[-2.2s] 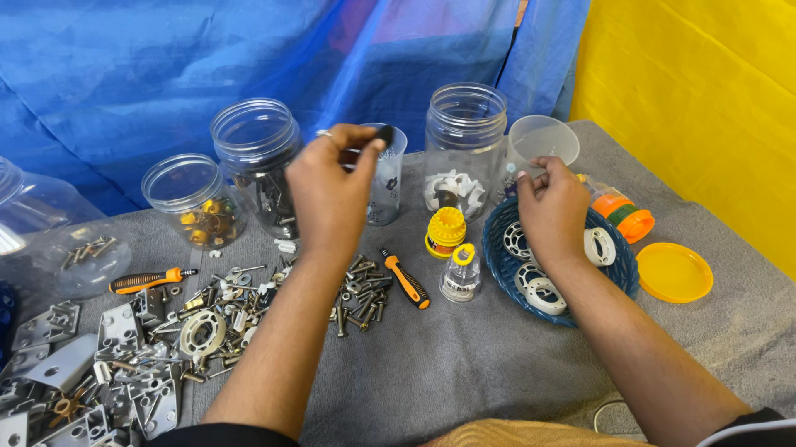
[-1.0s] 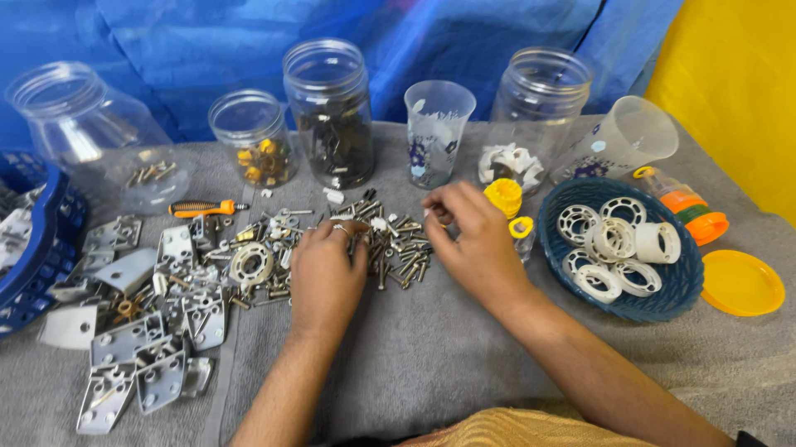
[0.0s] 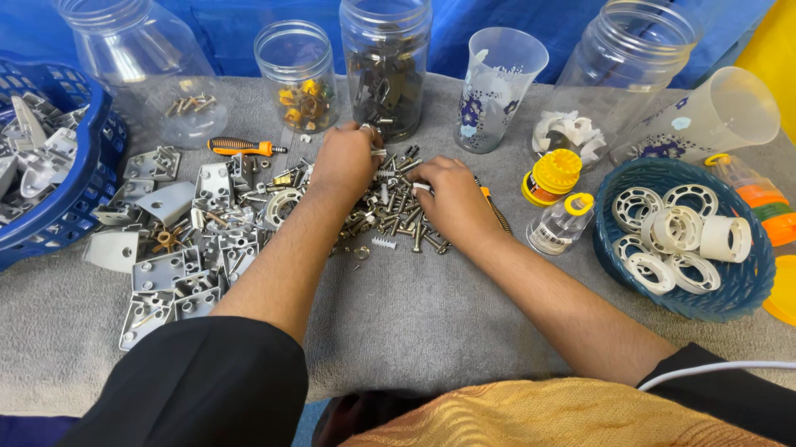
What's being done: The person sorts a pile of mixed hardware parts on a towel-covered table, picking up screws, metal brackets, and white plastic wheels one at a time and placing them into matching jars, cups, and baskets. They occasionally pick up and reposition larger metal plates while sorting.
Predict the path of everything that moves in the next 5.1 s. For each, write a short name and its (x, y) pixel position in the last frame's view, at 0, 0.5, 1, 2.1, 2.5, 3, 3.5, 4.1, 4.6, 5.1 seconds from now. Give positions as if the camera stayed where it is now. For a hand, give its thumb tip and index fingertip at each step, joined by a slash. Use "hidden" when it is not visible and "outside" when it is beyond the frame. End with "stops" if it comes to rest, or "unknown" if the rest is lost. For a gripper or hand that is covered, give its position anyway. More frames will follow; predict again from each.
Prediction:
white plastic clip: (377, 151) (392, 136) (578, 14) hidden hidden hidden hidden hidden hidden hidden
silver screw: hidden hidden hidden hidden hidden hidden hidden hidden (395, 180) (330, 172)
left hand: (376, 162)/(376, 145) (396, 141)/(390, 130) (585, 14)/(580, 4) (562, 61)/(559, 59) (425, 184)/(425, 170) (423, 226)/(418, 190) (429, 222)/(430, 206) (423, 193)/(428, 192) (406, 188)/(393, 179) (322, 167)/(329, 168)
right hand: (415, 191)/(410, 179) (447, 176)/(446, 166) (653, 29)/(656, 19) (622, 70)/(635, 56) (489, 189)/(489, 163) (441, 224)/(459, 190) (447, 222)/(453, 207) (457, 194)/(463, 185) (431, 164)/(435, 151) (328, 159)/(332, 147)

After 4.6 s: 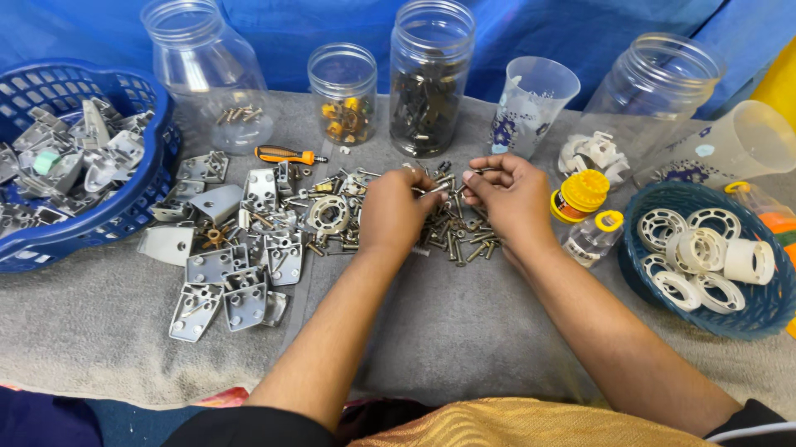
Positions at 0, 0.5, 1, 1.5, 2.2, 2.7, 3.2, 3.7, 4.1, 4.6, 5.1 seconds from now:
gray metal mounting bracket: (285, 178) (285, 178) (285, 178) (285, 178) (285, 178) (285, 178) (285, 178) (285, 178) (285, 178) (285, 178) (257, 174)
silver screw: (433, 190) (373, 180) outside outside hidden hidden hidden hidden hidden hidden hidden
long thin screw: hidden hidden (348, 168) (357, 163) (336, 159) (279, 149) (255, 142) (157, 32) hidden hidden hidden
left hand: (443, 198)/(430, 190) (365, 175)/(370, 176) (158, 3)/outside outside (327, 185)/(328, 154) (275, 157)/(276, 149) (247, 151)/(246, 139) (142, 36)/(139, 26) outside (256, 187)/(238, 156) (237, 182)/(235, 168)
right hand: (467, 176)/(471, 165) (374, 168)/(377, 157) (367, 174)/(372, 163) (368, 179)/(373, 170) (343, 157)/(351, 148) (281, 148)/(286, 147) (258, 146)/(261, 144) (318, 138)/(324, 138) (383, 168)/(387, 169) (346, 217)/(354, 194) (336, 236)/(349, 209)

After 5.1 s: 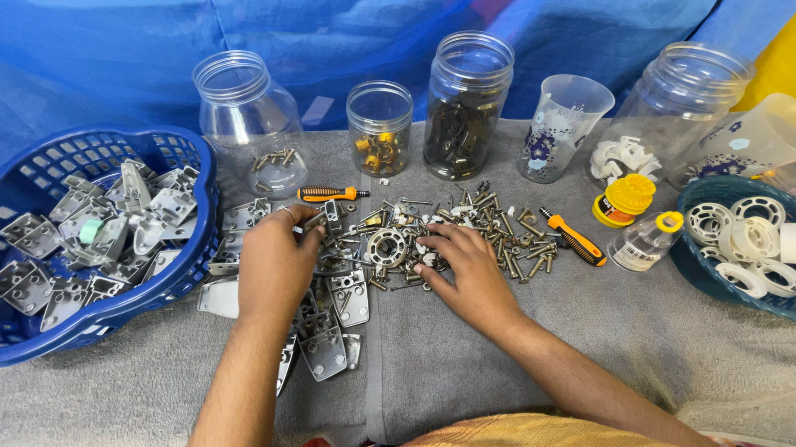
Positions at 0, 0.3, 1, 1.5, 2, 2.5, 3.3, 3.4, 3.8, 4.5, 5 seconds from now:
gray metal mounting bracket: (328, 219) (303, 234) (342, 218) (342, 218) (342, 218) (342, 218) (342, 218) (342, 218) (342, 218) (341, 219) (329, 215)
metal bolt: hidden hidden hidden hidden hidden hidden (287, 155) (249, 131) hidden hidden hidden
left hand: (319, 230)/(313, 216) (279, 219)/(273, 209) (219, 229)/(223, 224) (305, 241)/(300, 225) (322, 219)/(317, 208) (328, 221)/(317, 212) (297, 167)/(294, 164) (262, 130)/(261, 127) (226, 37)/(214, 29) (345, 219)/(332, 200) (311, 198)/(314, 195)
right hand: (417, 271)/(422, 242) (423, 269)/(428, 240) (422, 269)/(425, 240) (424, 266)/(425, 243) (426, 264)/(427, 244) (426, 265)/(428, 245) (429, 265)/(430, 245) (429, 264)/(431, 244) (431, 264)/(433, 243) (448, 256)/(445, 247) (465, 245)/(461, 238)

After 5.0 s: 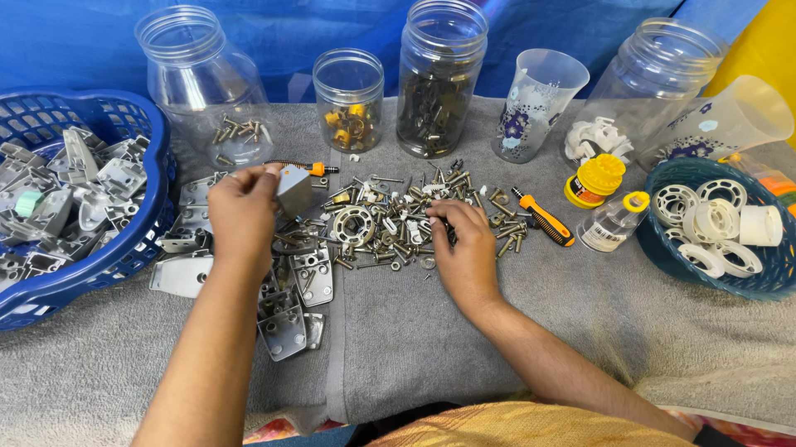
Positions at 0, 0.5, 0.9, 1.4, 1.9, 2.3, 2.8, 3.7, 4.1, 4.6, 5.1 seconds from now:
gray metal mounting bracket: (291, 189) (268, 174) stops
small brass fitting: hidden (285, 218) (291, 222) (319, 127) hidden hidden hidden hidden hidden hidden hidden
small thin screw: hidden hidden hidden hidden hidden (410, 199) (467, 199) (554, 52) hidden hidden hidden
left hand: (274, 172)/(279, 169) (246, 178)/(246, 166) (287, 218)/(273, 214) (315, 126)/(308, 131) (345, 120)/(342, 113) (403, 202)/(402, 193) (452, 205)/(453, 195) (559, 49)/(557, 47) (437, 172)/(437, 163) (443, 222)/(442, 196) (428, 197)/(421, 194)
right hand: (435, 222)/(431, 215) (443, 220)/(428, 215) (456, 217)/(440, 211) (456, 218)/(444, 206) (462, 218)/(462, 200) (486, 203)/(500, 180) (493, 193)/(496, 186) (492, 230)/(490, 213) (494, 224)/(493, 206) (448, 237)/(459, 202) (466, 224)/(473, 215)

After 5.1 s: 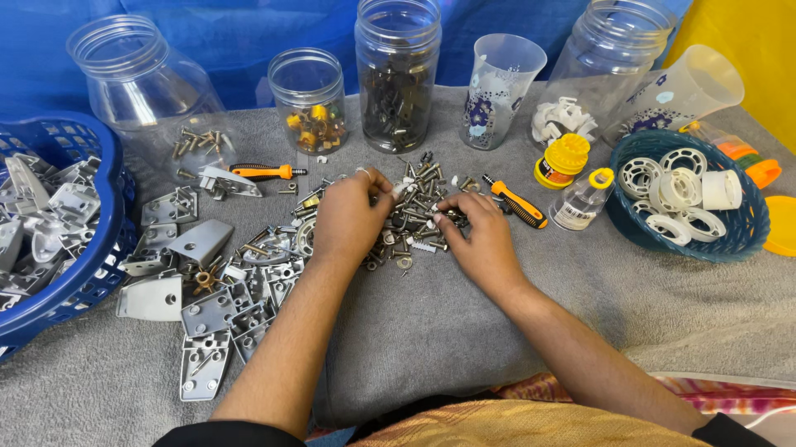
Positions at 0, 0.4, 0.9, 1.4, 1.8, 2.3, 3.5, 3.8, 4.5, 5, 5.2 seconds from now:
small white plastic piece: (400, 189) (392, 184) (382, 178) (371, 172) (326, 185) (449, 183) (629, 61) hidden hidden hidden hidden
left hand: (395, 196)/(388, 194) (402, 189)/(402, 170) (408, 187)/(406, 179) (367, 170)/(375, 159) (319, 185)/(323, 178) (441, 175)/(450, 183) (437, 212)/(430, 203) (435, 211)/(431, 200) (439, 232)/(428, 214) (424, 224)/(419, 217) (446, 227)/(436, 217)
right hand: (436, 220)/(443, 210) (449, 214)/(447, 204) (450, 215)/(449, 208) (447, 216)/(448, 209) (451, 219)/(451, 208) (474, 185)/(458, 184) outside (607, 68)/(597, 57) (460, 258)/(452, 218) (473, 228)/(477, 215) (485, 204)/(487, 197)

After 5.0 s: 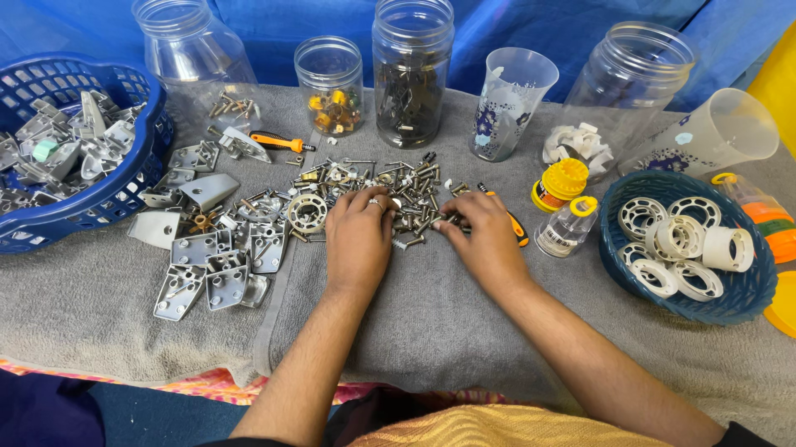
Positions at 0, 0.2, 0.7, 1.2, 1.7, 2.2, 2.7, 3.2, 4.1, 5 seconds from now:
gray metal mounting bracket: (244, 144) (244, 144) (244, 144) (244, 144) (244, 144) (244, 144) (244, 144) (244, 144) (248, 155) (215, 165)
few steel screws: hidden hidden hidden (382, 208) (373, 190) (342, 160) (209, 75) outside hidden hidden
left hand: (391, 212)/(390, 205) (407, 218)/(402, 207) (398, 225)/(402, 223) (364, 190)/(386, 192) (365, 188)/(378, 188) (335, 164)/(342, 162) (194, 63)/(189, 59) outside (223, 153)/(235, 136) (190, 166)/(205, 163)
right hand: (437, 225)/(445, 214) (453, 205)/(459, 199) (428, 240)/(420, 220) (432, 186)/(435, 184) (377, 185)/(376, 176) (353, 155)/(349, 145) (375, 182)/(377, 178) (387, 198)/(383, 189) (351, 222)/(365, 201) (375, 205)/(393, 197)

